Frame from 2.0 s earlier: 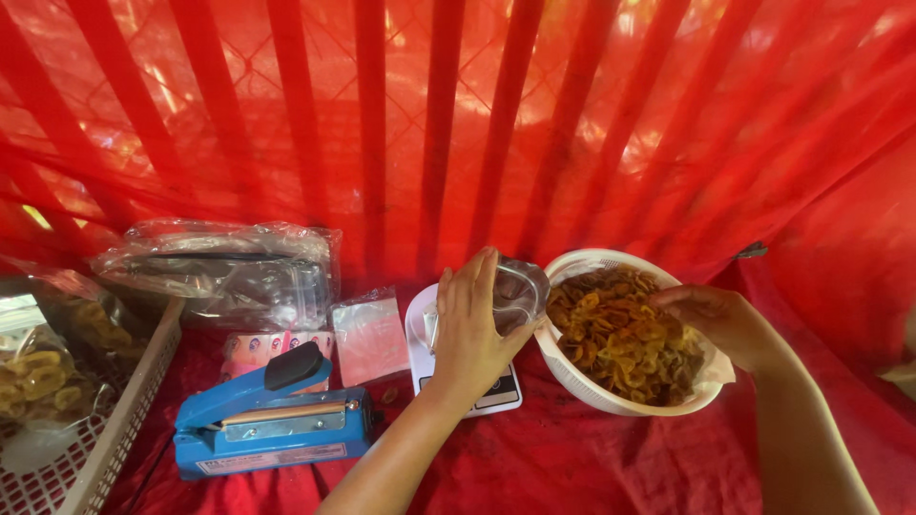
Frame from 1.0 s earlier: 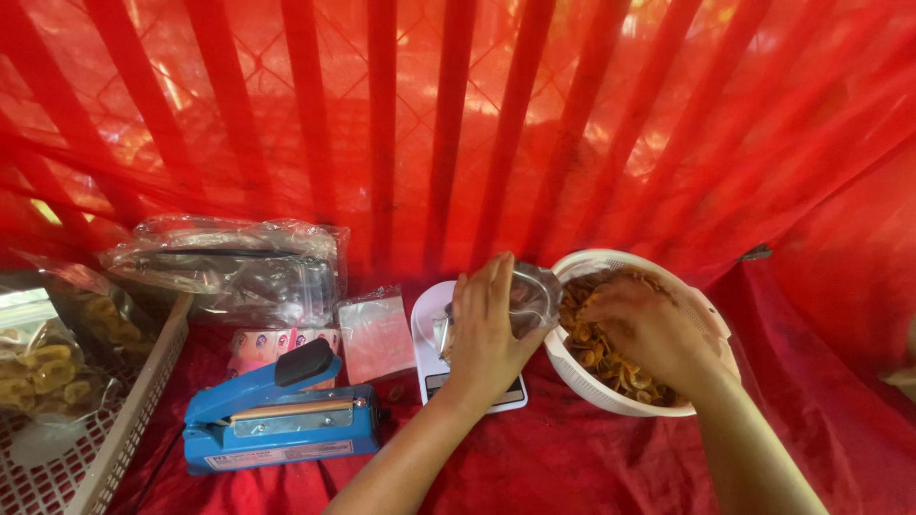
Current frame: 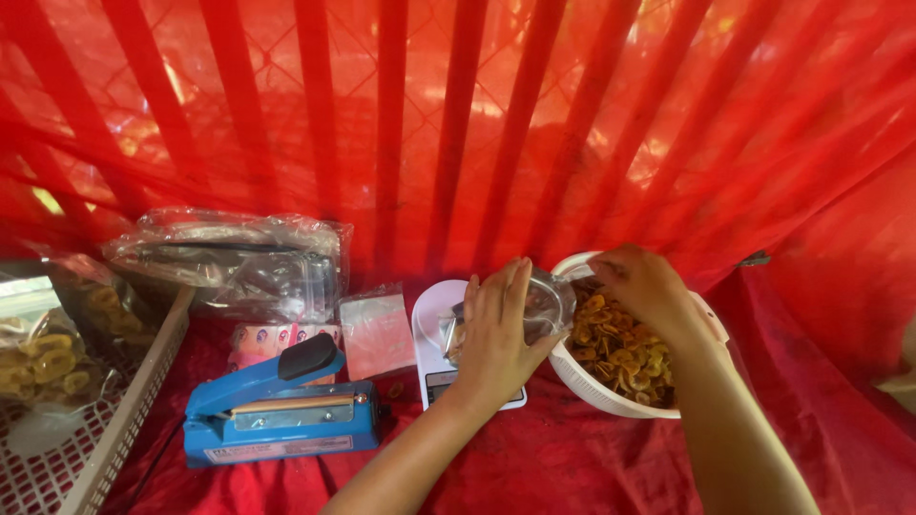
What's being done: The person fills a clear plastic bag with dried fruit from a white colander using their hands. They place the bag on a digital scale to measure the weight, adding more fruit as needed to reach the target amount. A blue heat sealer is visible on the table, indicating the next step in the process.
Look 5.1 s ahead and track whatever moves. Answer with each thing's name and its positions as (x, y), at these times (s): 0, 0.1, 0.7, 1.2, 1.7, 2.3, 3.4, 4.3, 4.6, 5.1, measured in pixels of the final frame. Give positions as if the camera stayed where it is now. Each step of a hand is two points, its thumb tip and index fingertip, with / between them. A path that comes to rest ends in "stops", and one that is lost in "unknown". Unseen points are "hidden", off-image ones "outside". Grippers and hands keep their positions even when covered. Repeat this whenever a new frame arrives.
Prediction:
clear plastic pouch: (527, 310) (526, 306) (529, 309) (524, 310) (515, 295) (501, 288) (482, 279) (490, 279) (496, 284) (496, 284)
small dried banana chip: hidden hidden (555, 265) (535, 385) (535, 385) hidden hidden hidden hidden hidden
left hand: (563, 336)/(524, 261) (564, 329)/(521, 257) (565, 336)/(525, 260) (561, 334)/(520, 259) (550, 317)/(503, 245) (538, 310)/(483, 240) (506, 297)/(446, 235) (510, 295)/(456, 236) (515, 304)/(465, 239) (516, 304)/(467, 239)
right hand: (593, 267)/(597, 260) (593, 286)/(599, 283) (604, 266)/(604, 257) (666, 306)/(667, 298) (567, 343)/(565, 333) (549, 395)/(544, 385) (591, 309)/(589, 293) (617, 330)/(609, 312) (636, 306)/(624, 296) (635, 295)/(619, 287)

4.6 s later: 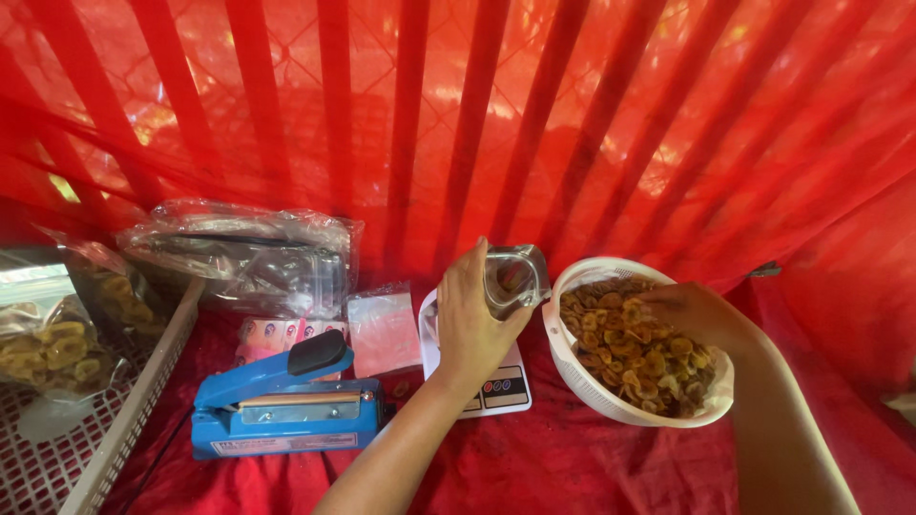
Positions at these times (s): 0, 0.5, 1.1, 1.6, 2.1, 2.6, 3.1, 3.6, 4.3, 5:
right hand: (644, 313)/(632, 303) (643, 302)/(628, 293) (653, 296)/(640, 291) (651, 306)/(639, 289) (660, 299)/(650, 294) (673, 307)/(652, 298) (646, 316)/(637, 298) (601, 300)/(600, 291) (579, 350)/(569, 312) (646, 318)/(635, 315)

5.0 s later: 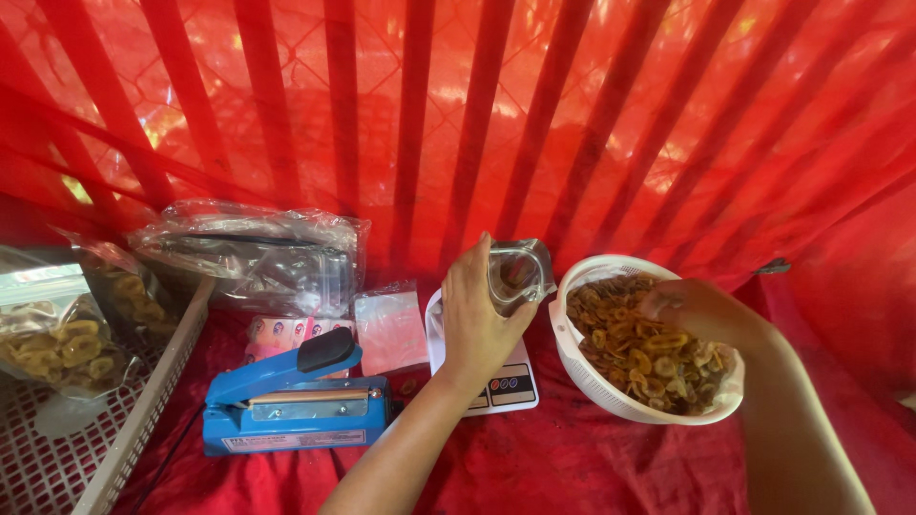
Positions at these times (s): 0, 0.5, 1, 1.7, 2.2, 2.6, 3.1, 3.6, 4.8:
clear plastic pouch: (515, 279) (529, 294) (524, 289) (521, 289) (523, 288) (539, 304) (535, 298) (534, 299) (544, 313)
left hand: (531, 301)/(484, 234) (548, 317)/(509, 249) (547, 310)/(498, 245) (542, 311)/(495, 245) (542, 312)/(498, 242) (561, 322)/(525, 255) (556, 322)/(517, 252) (553, 321)/(515, 253) (565, 332)/(536, 263)
right hand: (653, 317)/(642, 314) (643, 309)/(642, 309) (607, 274)/(604, 262) (657, 313)/(647, 297) (666, 297)/(646, 288) (645, 282)/(629, 261) (648, 291)/(636, 276) (653, 322)/(634, 302) (591, 277)/(584, 270)

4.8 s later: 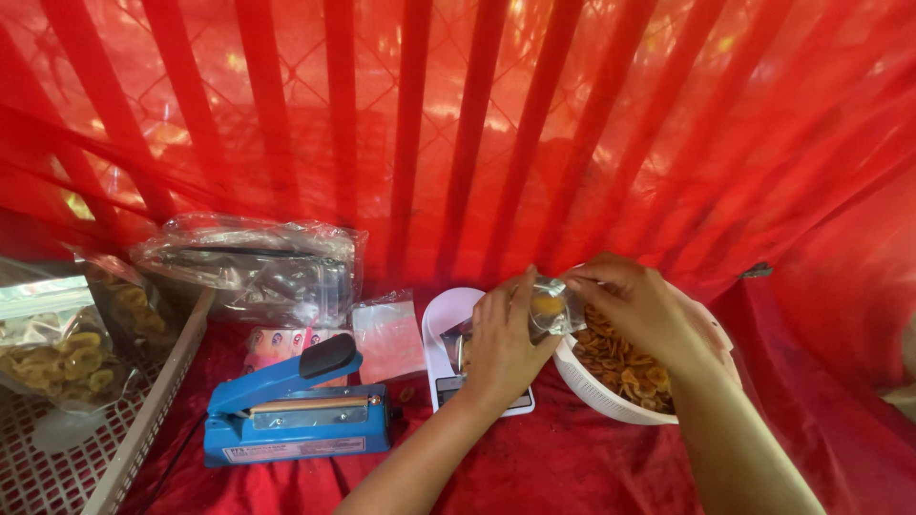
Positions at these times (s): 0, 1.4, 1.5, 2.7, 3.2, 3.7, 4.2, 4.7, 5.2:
clear plastic pouch: (538, 316) (535, 308) (529, 304) (533, 306) (533, 304) (528, 299) (530, 300) (531, 302) (539, 309)
left hand: (558, 334)/(530, 268) (554, 327)/(520, 260) (550, 326)/(515, 256) (554, 326)/(522, 258) (554, 326)/(518, 257) (552, 322)/(511, 254) (550, 323)/(512, 253) (552, 325)/(516, 254) (559, 333)/(530, 262)
right hand: (582, 281)/(575, 274) (590, 279)/(582, 270) (576, 310)/(568, 295) (614, 272)/(608, 269) (568, 337)/(553, 297) (637, 332)/(626, 320) (665, 322)/(648, 316) (643, 332)/(641, 324) (642, 298)/(632, 293)

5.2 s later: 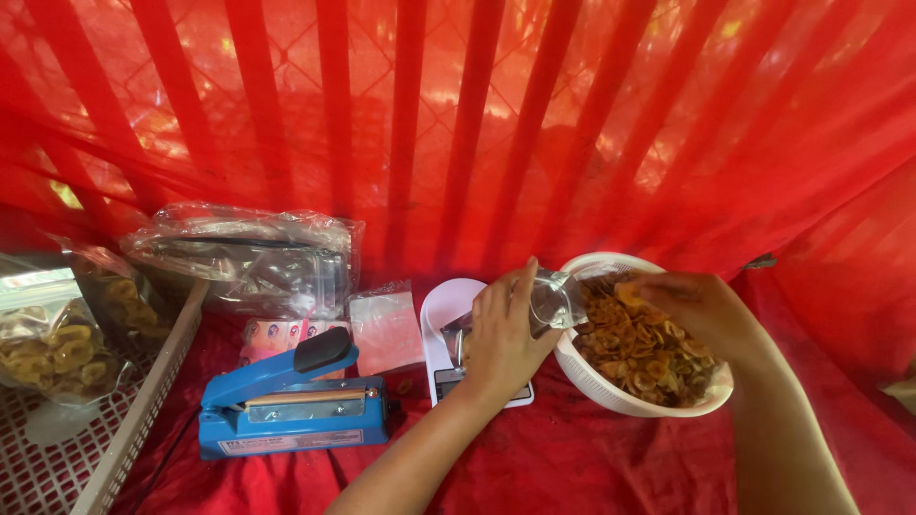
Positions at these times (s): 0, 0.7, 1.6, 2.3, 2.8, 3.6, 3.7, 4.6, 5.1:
left hand: (561, 330)/(531, 258) (552, 320)/(510, 248) (560, 323)/(525, 254) (563, 326)/(527, 252) (558, 326)/(522, 254) stops
right hand: (645, 294)/(635, 288) (623, 362)/(611, 351) (626, 329)/(625, 316) (618, 304)/(610, 291) (640, 317)/(626, 300) (622, 302)/(621, 297) (625, 297)/(622, 294) (641, 289)/(636, 280) (654, 292)/(652, 286)

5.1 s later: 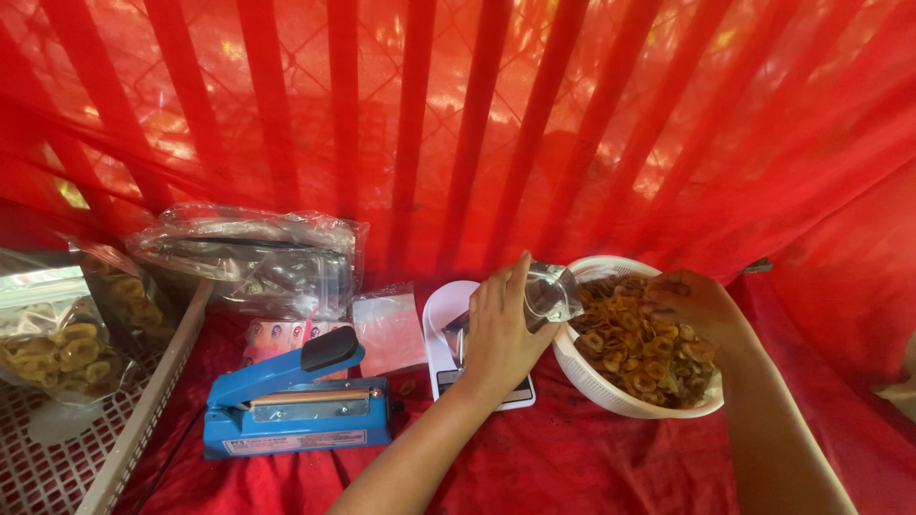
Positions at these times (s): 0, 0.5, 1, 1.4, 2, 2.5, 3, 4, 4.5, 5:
right hand: (655, 293)/(652, 287) (654, 291)/(651, 284) (635, 304)/(627, 300) (610, 285)/(615, 284) (609, 303)/(608, 306) (632, 308)/(633, 304) (627, 287)/(622, 280) (624, 290)/(616, 281) (649, 284)/(636, 275) (639, 277)/(630, 265)

